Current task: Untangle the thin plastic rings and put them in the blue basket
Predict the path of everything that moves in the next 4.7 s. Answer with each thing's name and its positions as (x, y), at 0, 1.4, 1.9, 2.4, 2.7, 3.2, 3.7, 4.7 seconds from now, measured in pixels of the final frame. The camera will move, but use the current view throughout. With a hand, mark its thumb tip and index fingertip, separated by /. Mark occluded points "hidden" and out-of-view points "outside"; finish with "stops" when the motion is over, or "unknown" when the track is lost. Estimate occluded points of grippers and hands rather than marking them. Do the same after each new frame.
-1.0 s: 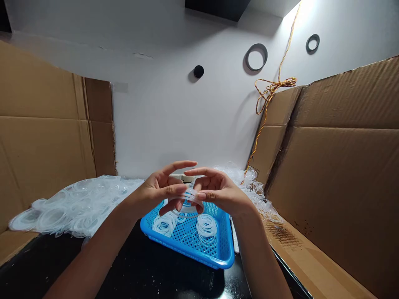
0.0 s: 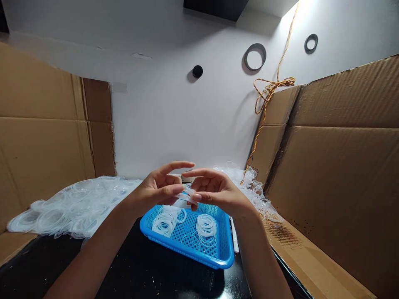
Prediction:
bunch of thin translucent plastic rings: (185, 198) hidden hidden (149, 171) (167, 175) stops

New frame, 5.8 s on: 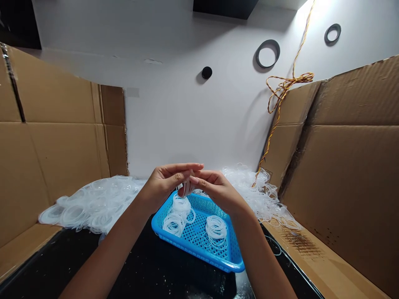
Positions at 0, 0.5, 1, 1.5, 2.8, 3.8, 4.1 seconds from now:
bunch of thin translucent plastic rings: (185, 184) (186, 179) (187, 177) (189, 177) (195, 179) (185, 175) (183, 176)
left hand: (192, 172)/(199, 166) (188, 171)/(194, 156) (191, 175)/(196, 153) (190, 179)/(196, 153) (199, 191)/(201, 155) (181, 177)/(194, 149) (173, 182)/(191, 147)
right hand: (190, 179)/(182, 188) (187, 190)/(178, 190) (188, 188)/(181, 188) (189, 193)/(186, 189) (196, 183)/(197, 189) (203, 177)/(196, 173) (196, 181)/(193, 171)

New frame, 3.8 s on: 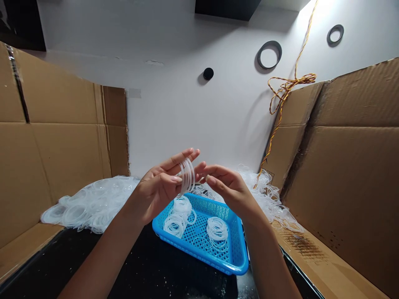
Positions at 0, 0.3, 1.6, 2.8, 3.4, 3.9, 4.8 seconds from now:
bunch of thin translucent plastic rings: (187, 176) (184, 177) (196, 174) (201, 194) (197, 199) (194, 206) (192, 206)
left hand: (183, 178)/(196, 149) (175, 183)/(193, 148) (194, 185)/(186, 142) (190, 184)/(202, 158) (189, 208)/(202, 160) (190, 209)/(206, 169) (195, 201)/(212, 185)
right hand: (205, 178)/(198, 174) (197, 182)/(195, 172) (226, 160)/(197, 163) (205, 184)/(195, 172) (212, 195)/(200, 192) (208, 190)/(200, 204) (206, 196)/(204, 194)

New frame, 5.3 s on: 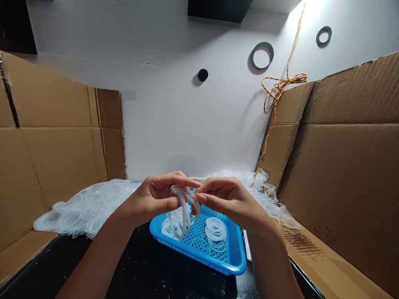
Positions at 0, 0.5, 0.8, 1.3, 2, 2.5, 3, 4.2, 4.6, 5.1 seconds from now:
bunch of thin translucent plastic rings: (184, 209) (188, 200) (191, 202) (169, 213) (178, 203) (174, 197) (183, 199) (192, 208) (188, 200) (188, 199)
left hand: (189, 199)/(205, 186) (191, 187)/(198, 180) (194, 187)/(200, 179) (192, 184)/(199, 182) (191, 184)/(194, 179) (182, 172)/(187, 168) (188, 187)/(198, 171) (186, 212)/(204, 186) (181, 192)/(197, 170) (179, 184)/(197, 172)
right hand: (196, 198)/(196, 203) (200, 185)/(198, 183) (201, 181)/(199, 175) (203, 177)/(199, 168) (220, 169)/(216, 171) (180, 199)/(179, 204) (200, 198)/(193, 204) (201, 199)/(200, 210) (199, 196)/(193, 206) (206, 197)/(201, 201)

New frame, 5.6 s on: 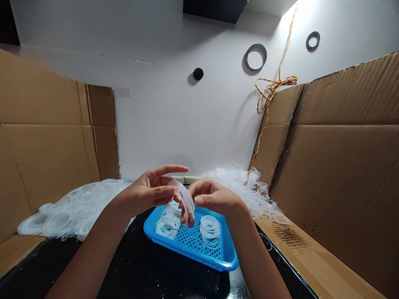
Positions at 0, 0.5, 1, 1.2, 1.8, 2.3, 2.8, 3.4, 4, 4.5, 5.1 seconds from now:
bunch of thin translucent plastic rings: (183, 199) (179, 190) (183, 191) (184, 200) (185, 193) (184, 193) (184, 197) (184, 197) (184, 198) (184, 197) (179, 200)
left hand: (176, 186)/(189, 171) (177, 178)/(182, 168) (175, 181)/(192, 170) (181, 194)/(198, 175) (174, 180)/(187, 167) (175, 186)/(187, 169) (171, 189)/(187, 172) (172, 191)/(186, 173) (176, 199)/(189, 180) (175, 196)/(188, 180) (177, 191)/(188, 173)
right hand: (197, 202)/(183, 209) (186, 217)/(176, 212) (196, 189)/(190, 200) (193, 195)/(184, 204) (199, 191)/(189, 200) (198, 190)/(190, 200) (196, 188)/(187, 202) (196, 192)/(192, 201) (198, 196)/(196, 202) (197, 198)/(193, 199) (181, 189)/(182, 177)

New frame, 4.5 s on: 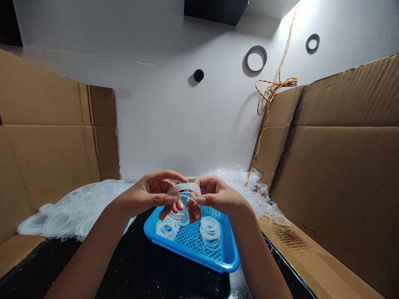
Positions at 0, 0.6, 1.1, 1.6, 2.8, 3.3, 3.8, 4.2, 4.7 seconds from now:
bunch of thin translucent plastic rings: (184, 199) (179, 201) (177, 198) (177, 198) (176, 189) (165, 219) (170, 222) (210, 232) (211, 229)
left hand: (175, 198)/(188, 181) (177, 192)/(188, 174) (176, 190)/(186, 171) (176, 186)/(185, 171) (176, 176)/(186, 170) (175, 217)/(176, 217) (185, 213)/(185, 212) (218, 231)/(219, 226) (215, 215)/(215, 213)
right hand: (197, 200)/(193, 200) (181, 190)/(183, 178) (182, 185)/(181, 183) (187, 183)/(182, 181) (227, 170)/(227, 169) (211, 179)/(210, 179) (208, 193)/(206, 192) (211, 189)/(208, 187) (215, 184)/(212, 184)

